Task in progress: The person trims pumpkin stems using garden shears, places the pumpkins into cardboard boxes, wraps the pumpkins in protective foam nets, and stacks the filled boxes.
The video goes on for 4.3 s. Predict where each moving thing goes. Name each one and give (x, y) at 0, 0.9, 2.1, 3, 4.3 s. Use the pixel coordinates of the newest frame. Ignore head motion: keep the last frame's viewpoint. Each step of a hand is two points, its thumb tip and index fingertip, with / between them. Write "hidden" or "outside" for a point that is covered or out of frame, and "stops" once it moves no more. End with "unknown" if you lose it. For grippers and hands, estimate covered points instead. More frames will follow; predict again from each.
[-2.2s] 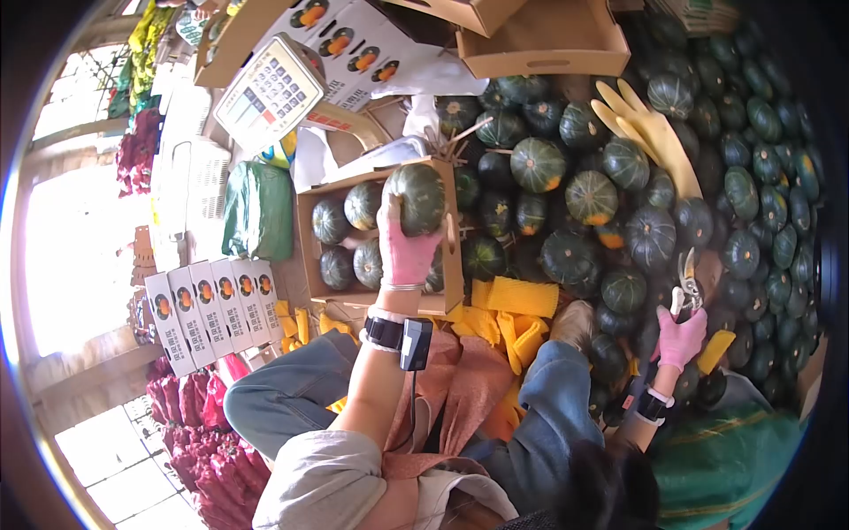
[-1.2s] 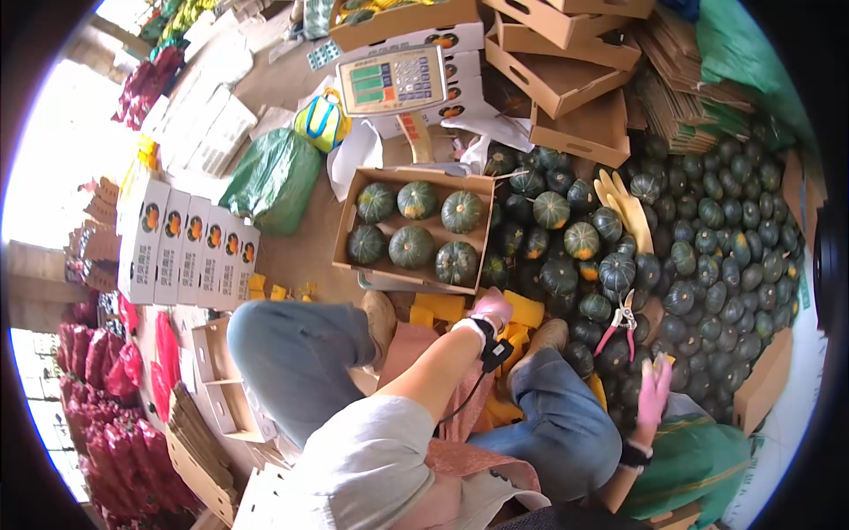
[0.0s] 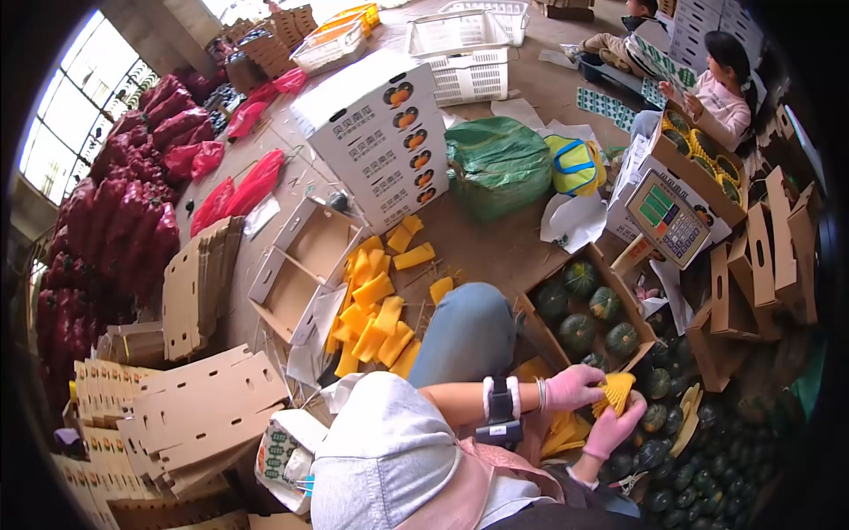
green pumpkin: (577, 333) (577, 333) (577, 333) (601, 363) (604, 366)
yellow foam net: (616, 392) (574, 436) (577, 336) (605, 358) (608, 360)
left hand: (600, 394)/(600, 387) (572, 436)/(575, 423) (589, 319)/(589, 314) (605, 334)/(603, 334) (585, 387)/(620, 349)
right hand: (618, 398)/(631, 390) (590, 433)/(592, 410) (586, 345)/(582, 343) (629, 361)/(629, 364) (602, 382)/(625, 369)

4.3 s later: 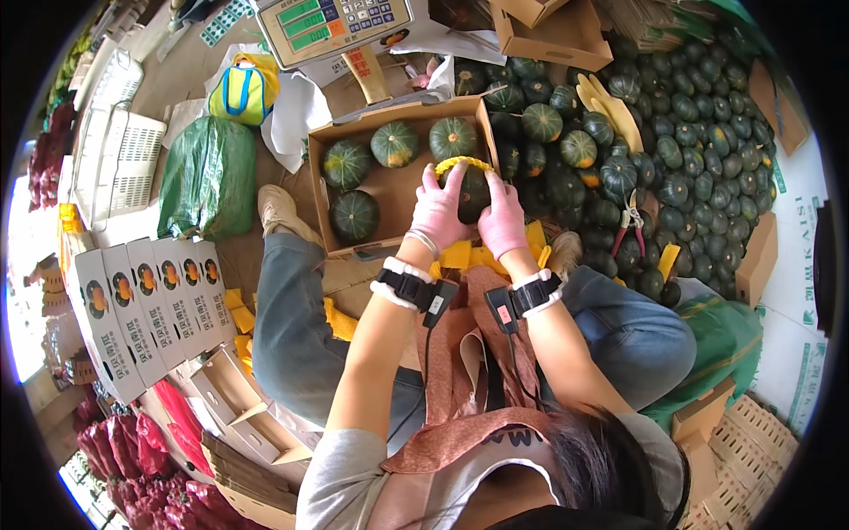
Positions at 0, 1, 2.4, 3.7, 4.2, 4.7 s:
green pumpkin: (467, 193) (409, 204) stops
green pumpkin: (394, 144) (401, 142) (433, 210) stops
yellow foam net: (463, 183) (408, 206) stops
yellow foam net: hidden hidden (497, 316) (494, 377) (497, 366) (430, 205)
left hand: (475, 234)/(459, 163) (416, 165)/(395, 116) (490, 337)/(485, 341) (476, 398)/(483, 384) (462, 355)/(481, 361) (423, 186)/(416, 182)
right hand: (486, 205)/(490, 169) (500, 264)/(508, 252) (517, 292)/(511, 285) (507, 341)/(505, 341) (561, 338)/(538, 316) (465, 191)/(456, 190)

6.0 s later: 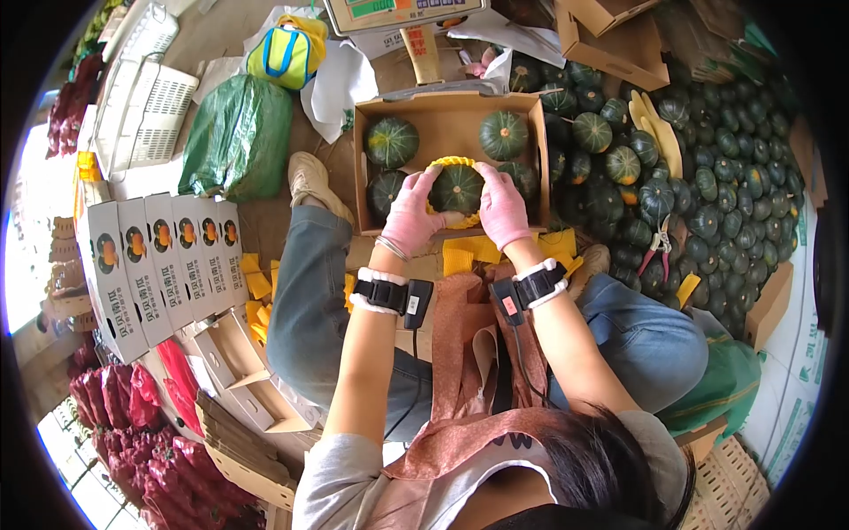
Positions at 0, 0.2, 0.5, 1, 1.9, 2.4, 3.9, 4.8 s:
green pumpkin: (456, 189) (458, 190) (449, 141) (450, 130) stops
green pumpkin: (391, 142) (391, 142) (394, 142) (398, 141) (477, 181) stops
yellow foam net: (455, 187) (456, 187) (448, 145) (450, 132) stops
yellow foam net: hidden hidden hidden hidden (564, 282) (578, 317) (528, 390) (459, 188)
left hand: (458, 216)/(436, 166) (461, 233)/(440, 162) (434, 172)/(429, 101) (407, 169)/(401, 115) (543, 303)/(540, 294) (571, 367)/(568, 341) (512, 402)/(518, 395) (433, 174)/(432, 167)
right hand: (485, 186)/(479, 165) (489, 186)/(481, 166) (487, 137)/(488, 134) (533, 155)/(535, 146) (574, 289)/(577, 279) (598, 316)/(585, 306) (562, 392)/(545, 373) (480, 173)/(483, 164)

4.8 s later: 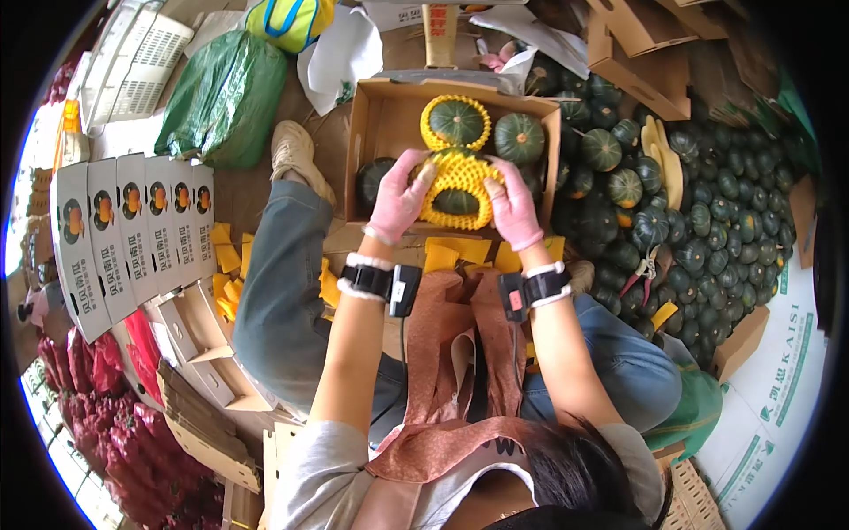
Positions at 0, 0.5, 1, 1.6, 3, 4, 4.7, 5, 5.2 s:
green pumpkin: (456, 192) (460, 186) (458, 189) (417, 123) (395, 125) stops
green pumpkin: (374, 182) (374, 182) (374, 182) (374, 182) (479, 208) (486, 208) stops
yellow foam net: (458, 187) (461, 186) (457, 190) (419, 124) (395, 126) stops
yellow foam net: hidden hidden hidden hidden (540, 270) (514, 336) (513, 334) (507, 338) (501, 340)
left hand: (434, 169)/(433, 161) (422, 151)/(417, 149) (446, 172)/(447, 149) (365, 172)/(366, 140) (467, 237)/(498, 210) (508, 354)/(496, 341) (508, 344)/(500, 332) (503, 344)/(495, 328) (495, 337)/(497, 332)
right hand: (486, 177)/(490, 166) (504, 155)/(508, 152) (493, 191)/(485, 157) (398, 145)/(449, 79) (530, 279)/(540, 281) (522, 323)/(526, 318) (530, 324)/(514, 297) (522, 316)/(508, 302) (506, 333)/(508, 312)

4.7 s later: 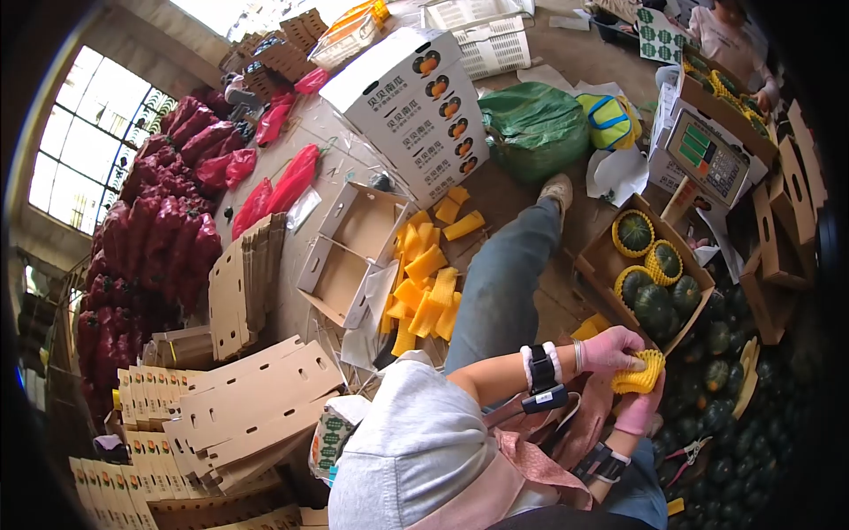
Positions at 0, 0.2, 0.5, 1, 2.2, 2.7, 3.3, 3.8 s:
green pumpkin: (654, 309) (654, 309) (654, 309) (654, 309) (642, 288) (647, 285) (662, 276) (603, 248)
yellow foam net: (638, 372) (631, 376) (627, 374) (611, 357) (644, 286) (647, 284) (661, 273) (601, 246)
left hand: (640, 367)/(636, 361) (635, 368)/(636, 355) (627, 369)/(632, 363) (626, 320)/(629, 329) (641, 253)/(638, 257) (641, 278)/(651, 263) (648, 270)/(651, 241) (583, 264)/(577, 251)
right hand: (650, 372)/(647, 355) (644, 371)/(640, 359) (633, 371)/(640, 360) (634, 377)/(620, 362) (666, 279)/(666, 284) (658, 303)/(665, 282) (640, 275)/(684, 270) (603, 272)/(604, 228)

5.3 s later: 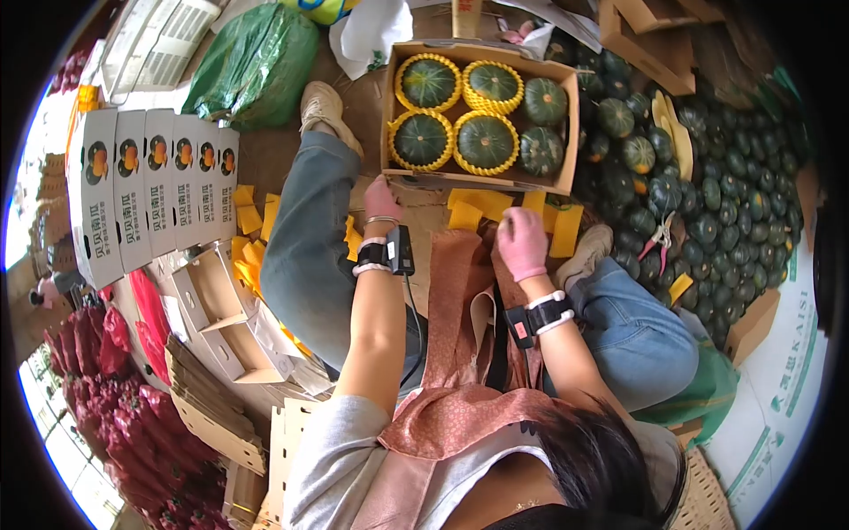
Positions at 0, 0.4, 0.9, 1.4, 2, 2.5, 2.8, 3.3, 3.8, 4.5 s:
yellow foam net: (466, 216) (458, 215) (441, 195) (439, 214) (514, 271) (516, 238) (539, 277) (533, 294) (546, 135) (520, 104)
left hand: (394, 181)/(390, 182) (382, 183)/(375, 179) (380, 185)/(382, 175) (300, 188)/(311, 189) (517, 281)/(519, 270) (510, 257)/(516, 249) (524, 270)/(531, 266) (535, 304)/(530, 295) (550, 125)/(542, 118) (522, 79)/(520, 70)
right hand: (506, 220)/(507, 213) (465, 221)/(480, 204) (451, 198)/(448, 194) (447, 207)/(447, 197) (516, 314)/(521, 283) (535, 253)/(540, 240) (548, 288)/(541, 276) (544, 271)/(546, 268) (588, 138)/(577, 138) (547, 103)/(553, 97)

